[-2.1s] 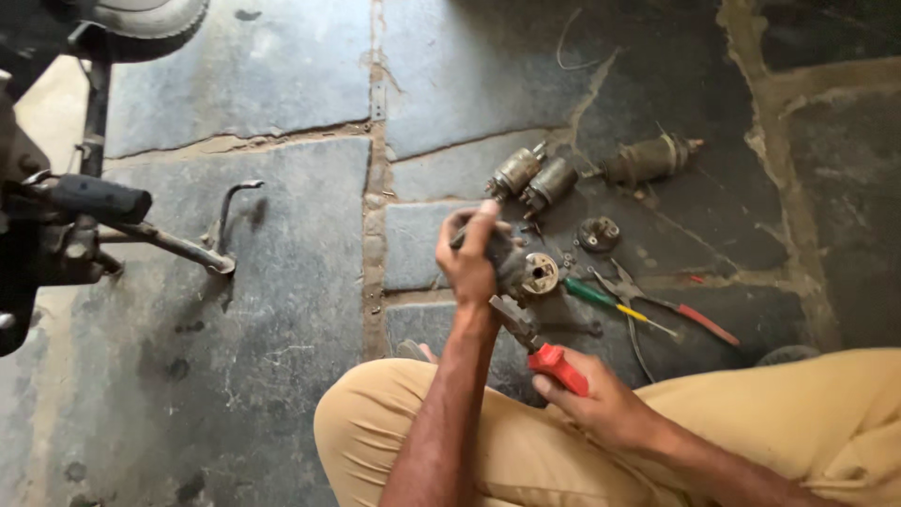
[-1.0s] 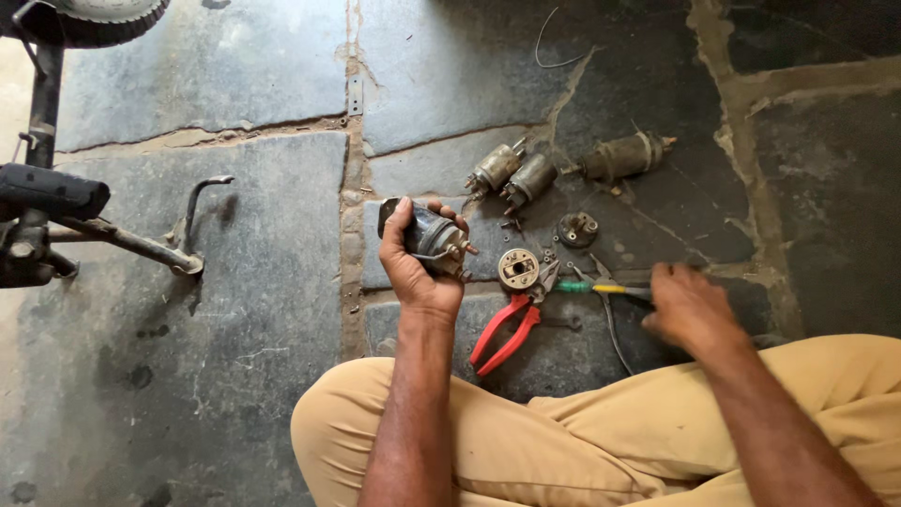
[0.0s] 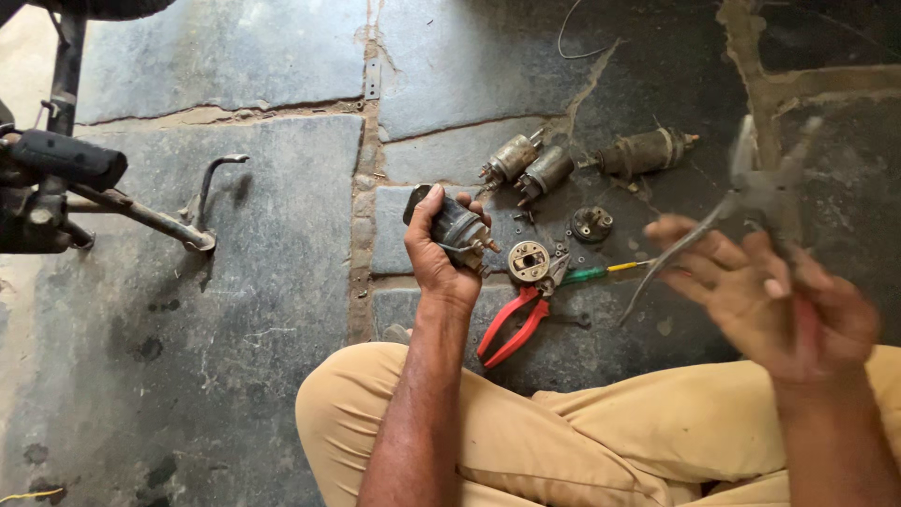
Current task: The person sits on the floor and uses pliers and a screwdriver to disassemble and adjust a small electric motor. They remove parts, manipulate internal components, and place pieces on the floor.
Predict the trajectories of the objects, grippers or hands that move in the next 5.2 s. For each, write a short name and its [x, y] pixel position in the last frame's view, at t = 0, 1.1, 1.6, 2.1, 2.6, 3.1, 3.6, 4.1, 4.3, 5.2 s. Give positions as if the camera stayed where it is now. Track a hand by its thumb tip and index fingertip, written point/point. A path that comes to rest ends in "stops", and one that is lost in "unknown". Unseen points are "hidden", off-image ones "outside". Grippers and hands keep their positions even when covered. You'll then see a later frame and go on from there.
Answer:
dark cylindrical motor solenoid with flange: [453, 225] [437, 224] [437, 226] [442, 232] [479, 228] [479, 200] [455, 224] [477, 220] [517, 251] [524, 257]
steel pliers with one red handle: [753, 225] [511, 328] [514, 335] [510, 348] [539, 315] [580, 256] [568, 263] [660, 259] [667, 275] [667, 275]
left hand: [433, 190]/[443, 192] [394, 200]/[435, 182] [393, 201]/[439, 178] [402, 207]/[458, 179] [467, 185]/[470, 189] [478, 204]/[465, 190] [432, 193]/[443, 190] [435, 196]/[482, 184] [491, 217]/[506, 199] [524, 233]/[520, 214]
right hand: [790, 279]/[771, 303] [564, 353]/[511, 352] [568, 356]/[514, 357] [534, 403]/[497, 407] [548, 361]/[541, 329] [615, 295]/[619, 245] [612, 292]/[619, 242] [655, 292]/[688, 254] [618, 293]/[611, 274] [564, 283]/[557, 286]

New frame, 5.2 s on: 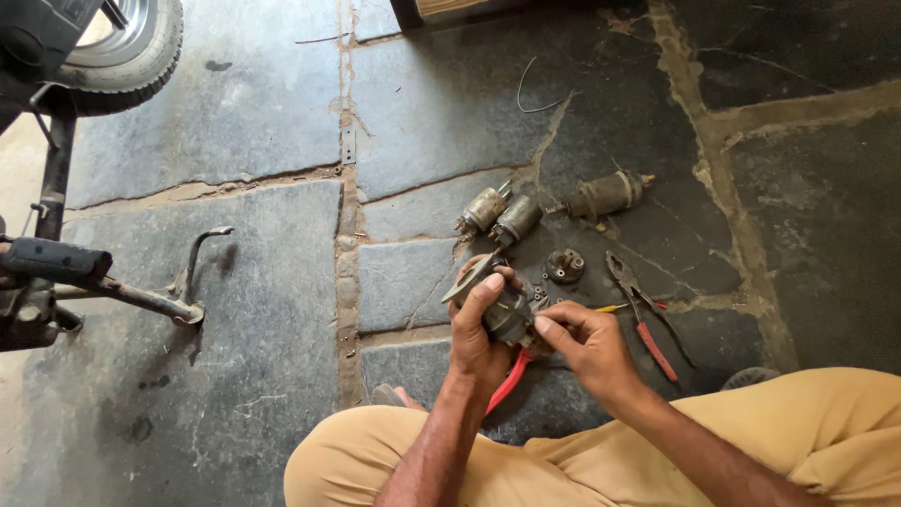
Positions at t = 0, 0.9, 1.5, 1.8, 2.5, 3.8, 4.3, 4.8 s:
dark cylindrical motor solenoid with flange: [498, 304] [506, 307] [502, 301] [502, 301] [517, 306] [490, 285] [505, 287] [470, 288]
left hand: [495, 282]/[491, 262] [504, 273]/[500, 262] [533, 296]/[497, 273] [529, 298]/[497, 276] [548, 311]/[503, 273] [513, 275]/[470, 244] [544, 289]/[482, 248] [462, 255]/[476, 257]
right hand: [542, 324]/[536, 326] [546, 326]/[541, 325] [543, 322]/[551, 306] [546, 319]/[541, 309] [549, 340]/[558, 331] [540, 315]/[536, 299] [546, 323]/[554, 322] [595, 316]/[592, 294]

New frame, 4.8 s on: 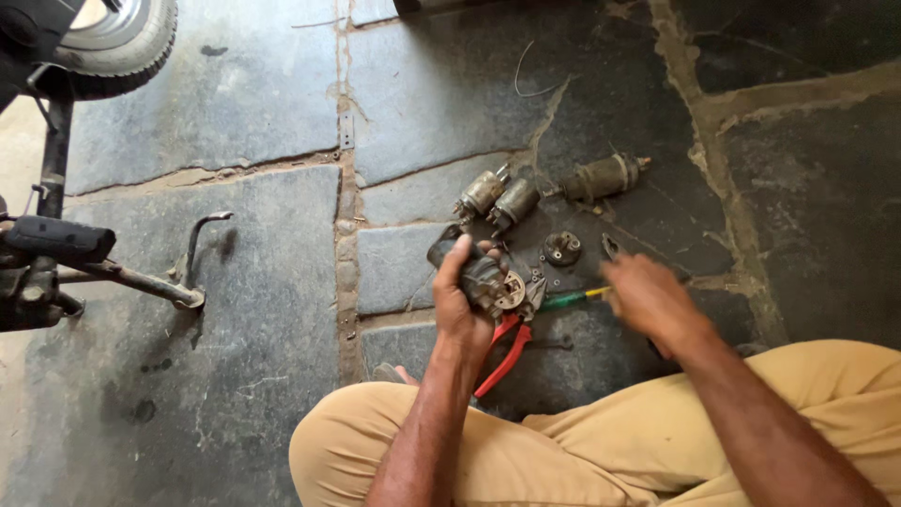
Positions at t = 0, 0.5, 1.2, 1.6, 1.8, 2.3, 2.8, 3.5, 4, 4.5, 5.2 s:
green and yellow screwdriver: [584, 294] [570, 315] [533, 295] [520, 305] [535, 304] [551, 321] [533, 299] [557, 278] [558, 281] [556, 286] [559, 293]
left hand: [465, 237]/[479, 240] [426, 241]/[456, 244] [424, 244]/[455, 245] [432, 242]/[458, 247] [434, 241]/[455, 245] [457, 240]/[479, 245] [462, 243]/[466, 245] [434, 246]/[464, 250] stops
right hand: [597, 300]/[594, 278] [592, 309]/[572, 291] [552, 323]/[560, 302] [557, 348]/[540, 330] [556, 340]/[536, 316] [557, 318]/[523, 300] [545, 332]/[529, 293] [559, 293]/[572, 271] [562, 312]/[558, 286] [557, 310]/[556, 276] [567, 324]/[557, 293]

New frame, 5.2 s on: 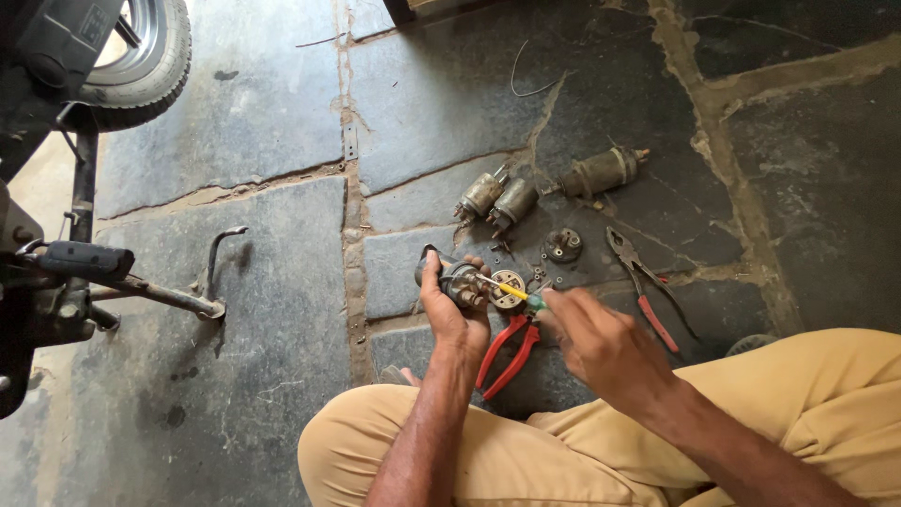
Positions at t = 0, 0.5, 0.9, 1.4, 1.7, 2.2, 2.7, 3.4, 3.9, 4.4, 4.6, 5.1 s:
dark cylindrical motor solenoid with flange: [460, 282] [454, 278] [453, 278] [455, 278] [455, 278] [454, 279] [453, 278] [472, 275] [492, 277] [495, 283] [495, 286] [473, 278]
green and yellow screwdriver: [528, 297] [520, 295] [522, 293] [522, 291] [523, 292] [520, 294] [522, 295] [608, 303] [561, 306] [555, 313] [548, 321] [565, 283]
left hand: [425, 253]/[458, 259] [423, 253]/[458, 256] [419, 253]/[451, 256] [420, 253]/[449, 254] [420, 254]/[451, 256] [420, 254]/[449, 255] [421, 254]/[450, 256] [439, 248]/[474, 250] [469, 252]/[511, 258] [477, 256]/[508, 261] [475, 256]/[506, 261] [448, 251]/[479, 252]
right hand: [555, 325]/[542, 295] [546, 319]/[534, 296] [543, 320]/[538, 289] [547, 323]/[539, 287] [547, 322]/[537, 288] [545, 322]/[537, 294] [537, 326]/[538, 285] [589, 311]/[575, 299] [532, 303]/[530, 289] [533, 306]/[536, 293] [530, 314]/[532, 303] [586, 295]/[600, 267]

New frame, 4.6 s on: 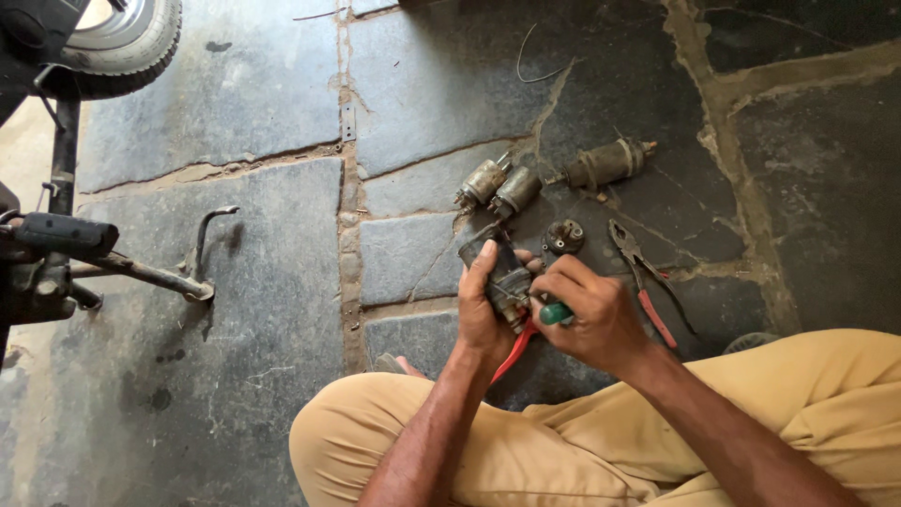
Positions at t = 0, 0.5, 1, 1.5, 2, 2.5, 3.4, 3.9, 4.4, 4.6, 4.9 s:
dark cylindrical motor solenoid with flange: [501, 275] [478, 266] [478, 267] [506, 283] [521, 283] [489, 267] [498, 273] stops
green and yellow screwdriver: [555, 311] [577, 273] [570, 282] [596, 268] [606, 268] [562, 306] [557, 305] [554, 324] [563, 305] [573, 301] [571, 294]
left hand: [483, 243]/[513, 250] [454, 237]/[486, 240] [455, 238]/[484, 240] [497, 253]/[526, 264] [522, 261]/[547, 270] [465, 236]/[505, 244] [478, 242]/[517, 251] [483, 241]/[519, 257] [488, 246]/[478, 224] [505, 250]/[483, 224] [491, 250]/[484, 228]
right hand: [537, 304]/[540, 293] [599, 285]/[615, 257] [589, 295]/[620, 272] [626, 240]/[645, 223] [637, 232]/[648, 198] [532, 307]/[539, 282] [532, 302]/[537, 291] [533, 314]/[536, 304] [532, 296]/[533, 278] [540, 295]/[537, 284] [537, 299]/[539, 299]

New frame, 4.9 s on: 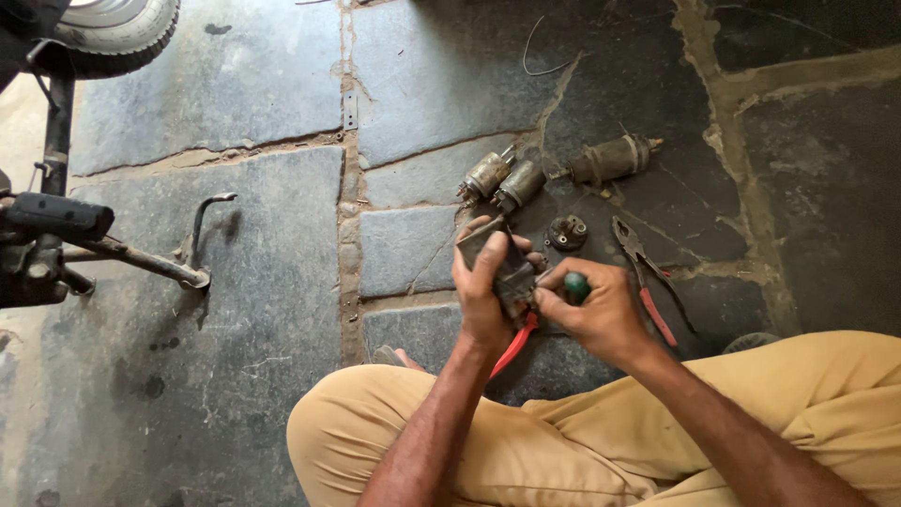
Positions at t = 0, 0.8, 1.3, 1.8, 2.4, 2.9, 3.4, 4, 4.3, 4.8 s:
dark cylindrical motor solenoid with flange: [504, 268] [486, 259] [486, 261] [488, 261] [520, 271] [501, 266] [499, 259] [500, 267] stops
green and yellow screwdriver: [576, 286] [611, 252] [583, 271] [582, 282] [593, 284] [647, 251] [569, 296] [565, 281] [562, 277] [560, 287]
left hand: [497, 240]/[489, 218] [458, 225]/[490, 229] [464, 228]/[493, 234] [468, 227]/[502, 237] [530, 249]/[517, 223] [492, 236]/[498, 218] [492, 239]/[484, 211] [494, 244]/[492, 218] [485, 245]/[487, 223] [481, 243]/[487, 224]
right hand: [542, 291]/[544, 291] [642, 237]/[626, 233] [617, 267]/[628, 252] [624, 280]/[627, 264] [615, 251]/[625, 251] [613, 237]/[612, 231] [540, 284]/[539, 267] [535, 291]/[539, 287] stops

